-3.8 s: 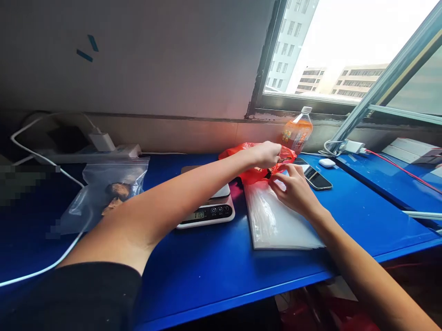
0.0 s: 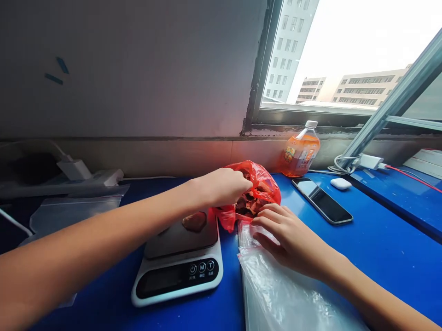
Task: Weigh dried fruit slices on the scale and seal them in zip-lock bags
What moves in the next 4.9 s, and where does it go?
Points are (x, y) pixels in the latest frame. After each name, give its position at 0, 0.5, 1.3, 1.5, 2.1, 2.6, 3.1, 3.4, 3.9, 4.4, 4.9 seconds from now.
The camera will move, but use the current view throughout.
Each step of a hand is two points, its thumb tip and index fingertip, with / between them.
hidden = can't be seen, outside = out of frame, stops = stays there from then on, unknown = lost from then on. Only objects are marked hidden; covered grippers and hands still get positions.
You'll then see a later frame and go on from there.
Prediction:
dried fruit slice with dark skin: hidden hidden outside outside outside (152, 317) (130, 263) (144, 258) (172, 251) (176, 249) (176, 249)
clear zip-lock bag: (294, 292) (294, 292) (294, 292) (294, 292) (294, 292) (294, 292) (294, 292) (294, 292) (294, 292) (294, 292) (307, 310)
left hand: (241, 193)/(241, 198) (236, 187)/(235, 189) outside/(197, 318) outside outside outside (120, 254)/(143, 247) (133, 251)/(150, 247) (163, 244)/(173, 242) (147, 240)/(158, 239) (147, 242)/(157, 242)
right hand: (256, 233)/(252, 234) (257, 237)/(253, 237) (261, 233)/(257, 225) (258, 239)/(253, 232) (260, 224)/(257, 220) (259, 226)/(258, 222) (259, 228)/(256, 223) (260, 228)/(255, 221) (259, 228)/(256, 223) (260, 229)/(259, 227) (275, 225)/(270, 221)

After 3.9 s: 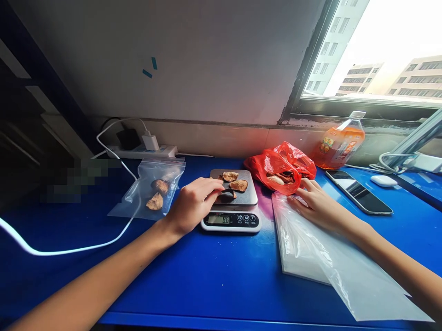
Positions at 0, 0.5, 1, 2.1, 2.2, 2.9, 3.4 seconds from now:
red plastic bag: (282, 167) (282, 167) (282, 167) (282, 167) (282, 167) (291, 171) (287, 171)
dried fruit slice with dark skin: (226, 196) (229, 195) (229, 195) (225, 191) (264, 166) hidden hidden
clear zip-lock bag: (338, 257) (338, 257) (331, 246) (333, 248) (333, 246) (335, 249) (338, 250)
left hand: (219, 191)/(225, 191) (211, 184)/(216, 187) (210, 186)/(214, 189) (228, 192)/(228, 191) (268, 172)/(272, 158) (279, 177)/(282, 176) (281, 167)/(285, 168)
right hand: (289, 200)/(285, 198) (289, 200)/(287, 201) (307, 193)/(302, 190) (302, 195)/(297, 191) (300, 197)/(294, 194) (296, 203)/(289, 200) (295, 206)/(287, 203)

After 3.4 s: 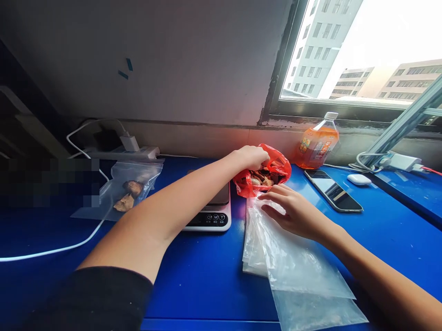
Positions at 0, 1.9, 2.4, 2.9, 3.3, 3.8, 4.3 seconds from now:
red plastic bag: (264, 172) (253, 167) stops
clear zip-lock bag: (297, 250) (298, 251) (265, 229) (214, 196) (63, 311) (106, 262) (127, 271)
right hand: (263, 207)/(258, 204) (279, 203)/(270, 198) unknown

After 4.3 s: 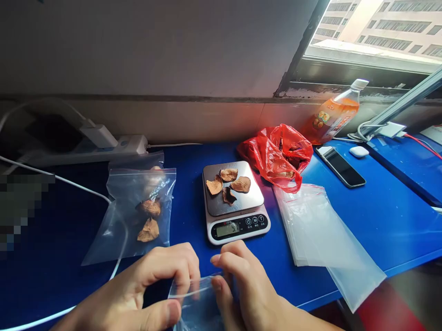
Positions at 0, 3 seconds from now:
clear zip-lock bag: (199, 306) (312, 299)
left hand: (184, 311)/(175, 309) (294, 263)/(303, 269)
right hand: (222, 279)/(214, 264) (278, 156)/(271, 155)

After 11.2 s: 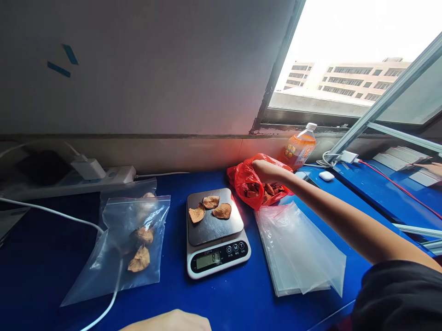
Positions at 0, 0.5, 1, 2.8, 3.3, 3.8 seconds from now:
clear zip-lock bag: hidden hidden outside (164, 312) (162, 311) outside
right hand: (248, 178)/(250, 178) (263, 176)/(261, 174) (254, 193)/(246, 189) outside outside outside

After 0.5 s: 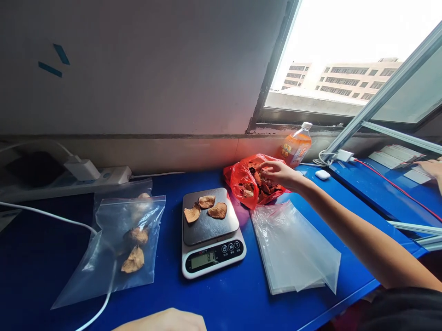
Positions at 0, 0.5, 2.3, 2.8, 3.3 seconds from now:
clear zip-lock bag: hidden outside (157, 312) (154, 311) outside
right hand: (259, 175)/(257, 174) (248, 193)/(240, 188) outside outside outside

